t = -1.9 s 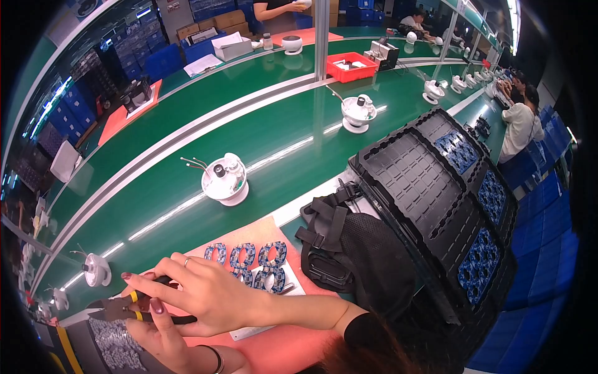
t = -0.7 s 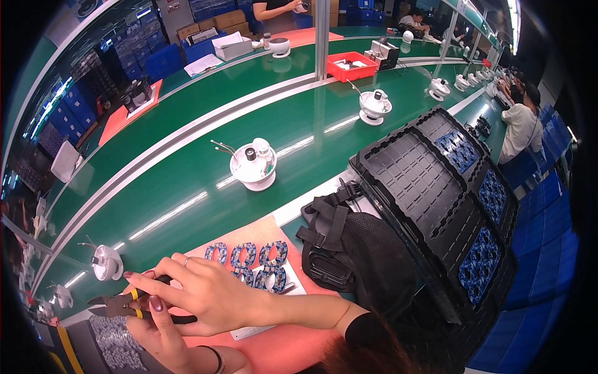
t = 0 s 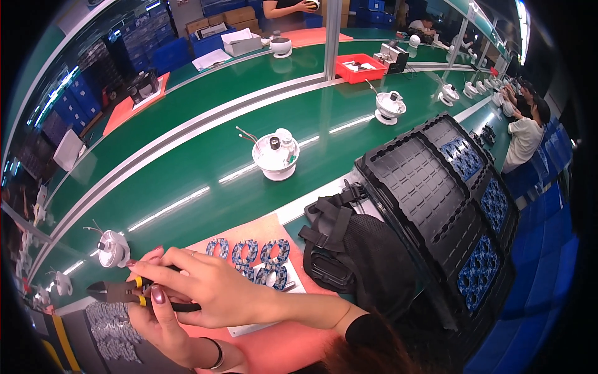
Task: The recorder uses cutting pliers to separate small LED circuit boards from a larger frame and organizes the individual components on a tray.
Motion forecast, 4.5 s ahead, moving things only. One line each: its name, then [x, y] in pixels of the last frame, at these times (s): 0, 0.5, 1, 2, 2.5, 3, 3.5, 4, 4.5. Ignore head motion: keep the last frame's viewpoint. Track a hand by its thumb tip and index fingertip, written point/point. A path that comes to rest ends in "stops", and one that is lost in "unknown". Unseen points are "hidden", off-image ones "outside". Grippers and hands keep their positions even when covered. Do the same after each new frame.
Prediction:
cutting pliers with black and yellow handles: [137, 291] [142, 276] [300, 86] [315, 117] [320, 118] [310, 83] [224, 99] [232, 128] [241, 189]
left hand: [148, 288]/[143, 254] [136, 290]/[139, 258] [284, 163]/[272, 149] [294, 133]/[290, 139] [303, 127]/[301, 130] [310, 249]/[301, 248] outside outside [181, 310]/[167, 292]
right hand: [167, 308]/[133, 261] [185, 296]/[142, 247] [325, 95]/[306, 75] [331, 100]/[314, 105] [332, 102]/[318, 106] [331, 84]/[314, 72] [243, 108]/[211, 84] [228, 147]/[199, 113] [254, 206]/[219, 170]

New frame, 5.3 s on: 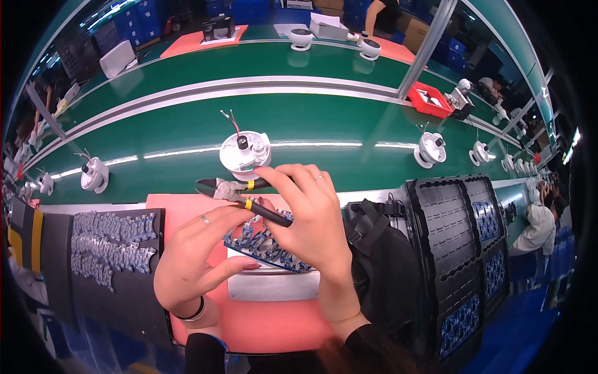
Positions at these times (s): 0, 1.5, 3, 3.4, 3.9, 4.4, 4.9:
cutting pliers with black and yellow handles: [245, 194] [288, 165] [325, 164] [328, 168] [356, 104] [368, 127] [371, 133]
left hand: [255, 265]/[250, 213] [278, 261]/[289, 189] [295, 256]/[306, 195] [300, 242]/[311, 199] [309, 156]/[302, 156] [339, 134]/[329, 135] [350, 141]/[344, 142]
right hand: [267, 205]/[263, 172] [294, 187]/[304, 151] [311, 190]/[319, 151] [317, 188]/[323, 153] [369, 117]/[368, 98] [388, 123]/[378, 115] [386, 125]/[380, 123]

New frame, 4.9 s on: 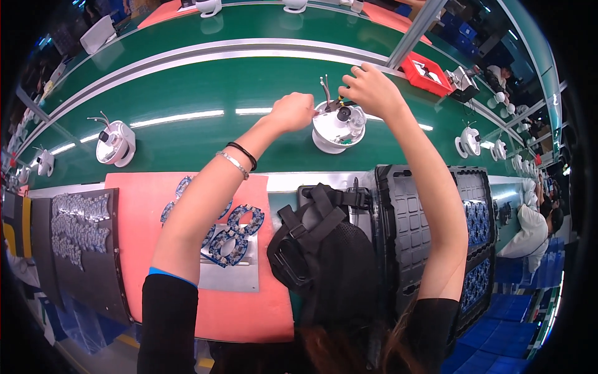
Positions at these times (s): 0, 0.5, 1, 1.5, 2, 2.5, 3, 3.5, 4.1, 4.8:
cutting pliers with black and yellow handles: [339, 103] [334, 63] [125, 125] [91, 181] [145, 210] [128, 234] [120, 240] [123, 246] [126, 256] [120, 230]
left hand: [313, 111]/[305, 112] [211, 198]/[199, 198] [158, 348]/[155, 349] unknown
right hand: [358, 94]/[351, 91] [371, 69]/[349, 47] [157, 92]/[93, 109] [129, 166]/[44, 171] [173, 209]/[92, 177] [112, 267]/[117, 226] [105, 276]/[113, 224] [104, 287]/[122, 220] [111, 297]/[118, 230] [104, 256]/[113, 220]

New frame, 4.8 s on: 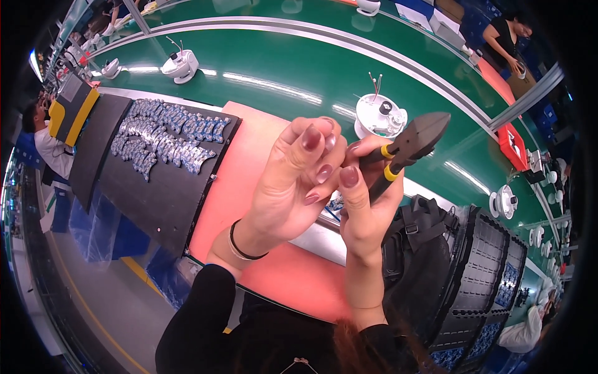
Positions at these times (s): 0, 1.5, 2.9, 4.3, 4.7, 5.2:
cutting pliers with black and yellow handles: [392, 159] [437, 185] [483, 146] [472, 151] [476, 157] [482, 163]
left hand: [293, 130]/[323, 128] [362, 193]/[365, 180] [438, 125]/[437, 121] [453, 146]/[449, 144] [459, 151]/[456, 149] [466, 158]/[463, 156]
right hand: [343, 173]/[356, 144] [382, 184]/[381, 164] [496, 156]/[497, 148] [490, 157]/[486, 144] [493, 165]/[491, 151] [499, 170]/[495, 157]

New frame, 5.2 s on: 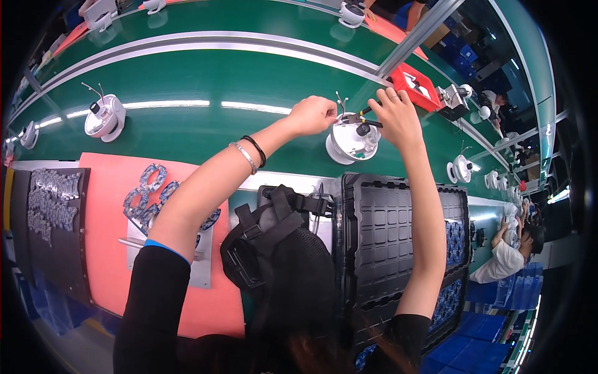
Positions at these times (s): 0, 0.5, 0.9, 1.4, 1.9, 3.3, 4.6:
cutting pliers with black and yellow handles: [359, 117] [369, 121] [386, 111] [245, 101] [174, 204] [115, 200] [160, 166]
left hand: [334, 119]/[330, 117] [346, 121]/[343, 120] [353, 125]/[347, 122] [158, 336]/[153, 333] [130, 310]/[130, 311] [85, 236]/[73, 232] [93, 195]/[86, 190]
right hand: [386, 118]/[375, 104] [391, 115]/[383, 107] [410, 115]/[406, 103] [293, 82]/[266, 47] [196, 188]/[148, 171] [108, 214]/[97, 179] [138, 180]/[145, 142]

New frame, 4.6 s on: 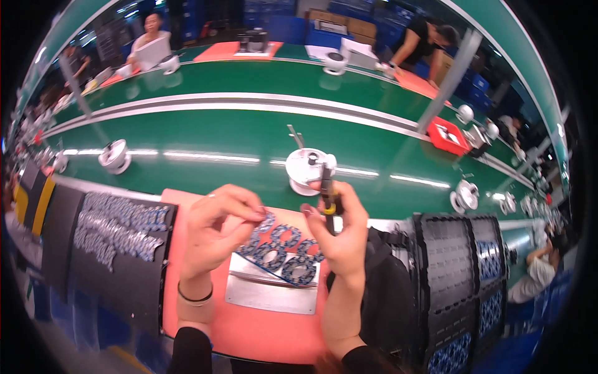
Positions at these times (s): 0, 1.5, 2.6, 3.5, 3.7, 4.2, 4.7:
cutting pliers with black and yellow handles: [329, 204] [329, 190] [400, 166] [345, 163] [318, 161] [281, 180] [296, 161]
white dome camera housing with wires: [309, 171] [309, 171] [359, 175] [311, 167] [286, 167] [259, 173] [270, 182]
left hand: [253, 224]/[256, 217] [241, 217]/[240, 223] [236, 227]/[230, 223] [251, 201]/[254, 183] [268, 200]/[273, 174] [260, 191]/[257, 178] [284, 186]/[287, 167]
right hand: [302, 214]/[315, 185] [322, 209]/[341, 179] [385, 171]/[393, 177] [333, 173]/[345, 165] [310, 174]/[322, 163] [280, 196]/[288, 179] [295, 182]/[302, 159]

